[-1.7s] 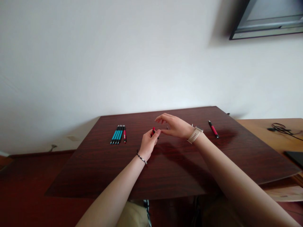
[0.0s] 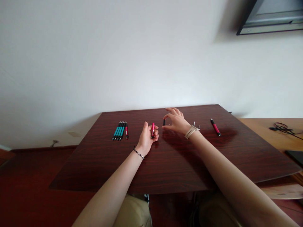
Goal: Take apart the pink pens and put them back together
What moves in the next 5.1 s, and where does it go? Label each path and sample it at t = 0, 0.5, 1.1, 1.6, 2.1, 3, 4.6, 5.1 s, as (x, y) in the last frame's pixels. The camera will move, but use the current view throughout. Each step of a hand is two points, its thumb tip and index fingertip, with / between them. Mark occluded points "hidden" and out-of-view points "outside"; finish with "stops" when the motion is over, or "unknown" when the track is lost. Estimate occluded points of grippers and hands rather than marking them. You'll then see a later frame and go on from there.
left hand: (146, 121)/(157, 129) (148, 122)/(158, 129) (153, 123)/(159, 129) (155, 126)/(158, 130) (155, 125)/(156, 128) (154, 121)/(152, 124) (194, 171)/(192, 156) (193, 168)/(192, 156)
right hand: (163, 127)/(164, 120) (163, 131)/(165, 124) (162, 131)/(164, 125) (160, 130)/(162, 123) (161, 152)/(162, 150) (161, 157)/(162, 157) unknown

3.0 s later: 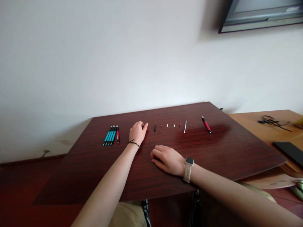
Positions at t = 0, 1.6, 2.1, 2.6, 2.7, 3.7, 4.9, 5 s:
left hand: (146, 124)/(144, 127) (185, 173)/(183, 157) (183, 170)/(183, 157) (182, 169)/(184, 158) (179, 163)/(181, 157) (166, 158)/(176, 157) (168, 154)/(175, 157) (168, 154)/(175, 157)

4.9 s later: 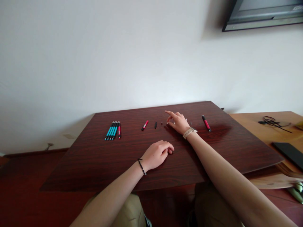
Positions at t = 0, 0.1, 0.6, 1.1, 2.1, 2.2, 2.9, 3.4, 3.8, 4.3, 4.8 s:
pink pen barrel: (145, 125) (145, 125) (145, 125) (145, 125) (145, 125) (145, 125) (145, 125) (145, 125) (145, 125) (146, 125) (138, 121)
small white pen clicker piece: (167, 123) (168, 121) (175, 120) (175, 121) (174, 122) (174, 122) (163, 138) stops
small white pen cam piece: (175, 123) (175, 123) (175, 123) (175, 123) (174, 124) (174, 124) (162, 140) stops
left hand: (167, 149)/(174, 153) (167, 149)/(173, 153) (166, 150)/(173, 153) (166, 150)/(174, 153) (166, 150)/(174, 153) (166, 150)/(174, 153) (169, 157)/(175, 163) (169, 156)/(175, 161) (144, 129)/(144, 125) (144, 128)/(142, 128) (136, 121)/(136, 120)
right hand: (169, 122)/(166, 111) (171, 119)/(168, 108) (178, 119)/(175, 108) (177, 119)/(175, 109) (175, 123)/(172, 113) (175, 124)/(172, 113) (163, 139)/(156, 129) (164, 141)/(157, 129) (166, 141)/(160, 131) stops

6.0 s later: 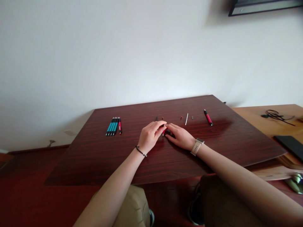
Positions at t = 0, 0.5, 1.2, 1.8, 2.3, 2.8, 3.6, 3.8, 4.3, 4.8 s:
left hand: (165, 128)/(167, 124) (165, 128)/(167, 124) (166, 130)/(167, 127) (163, 131)/(163, 131) (160, 132)/(158, 133) (158, 133)/(156, 135) (159, 134)/(156, 136) (159, 134)/(156, 136) (157, 133)/(156, 133) (163, 135)/(163, 135)
right hand: (168, 135)/(163, 130) (167, 135)/(163, 132) (168, 136)/(162, 131) (168, 136)/(163, 134) (167, 136)/(163, 135) (168, 135)/(164, 135) (172, 134)/(170, 136) (171, 135)/(167, 136) (172, 135)/(164, 128) (169, 141)/(159, 127)

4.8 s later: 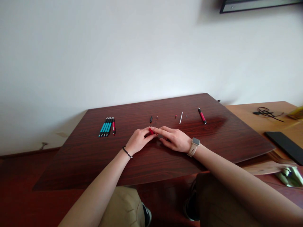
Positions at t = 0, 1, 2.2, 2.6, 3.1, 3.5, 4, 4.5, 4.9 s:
left hand: (156, 135)/(156, 135) (157, 136)/(155, 137) (157, 136)/(155, 136) (156, 136)/(154, 136) (156, 136)/(154, 136) (155, 138)/(154, 135) (154, 138)/(152, 138) (153, 139)/(152, 138) (150, 139)/(152, 137)
right hand: (162, 141)/(152, 127) (163, 139)/(157, 122) (162, 142)/(155, 124) (163, 141)/(154, 126) (163, 141)/(152, 128) (163, 142)/(152, 128) (162, 141)/(156, 122) (163, 139)/(157, 120) (174, 122)/(173, 111)

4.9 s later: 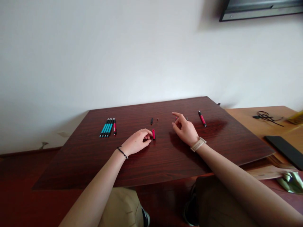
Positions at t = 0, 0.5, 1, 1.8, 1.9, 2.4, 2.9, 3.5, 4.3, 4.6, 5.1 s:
black pen grip section: (152, 121) (152, 121) (152, 121) (152, 121) (152, 121) (152, 121) (152, 121) (151, 122) (145, 124) (149, 125) (150, 124)
left hand: (150, 140)/(152, 138) (149, 135)/(150, 137) (149, 135)/(150, 137) (149, 136)/(150, 137) (149, 135)/(150, 137) (146, 130)/(147, 131) (153, 132)/(155, 124) (153, 131)/(154, 125) (144, 125)/(144, 124) (148, 127)/(149, 125) (148, 126)/(149, 125)
right hand: (174, 124)/(173, 113) (187, 118)/(185, 113) (186, 115)/(188, 116) (186, 121)/(186, 121) (186, 121)/(186, 121) (187, 121)/(187, 120) (170, 120)/(165, 115) (159, 122)/(154, 122) (156, 123)/(157, 119) (154, 125)/(154, 120) (154, 125)/(154, 120)

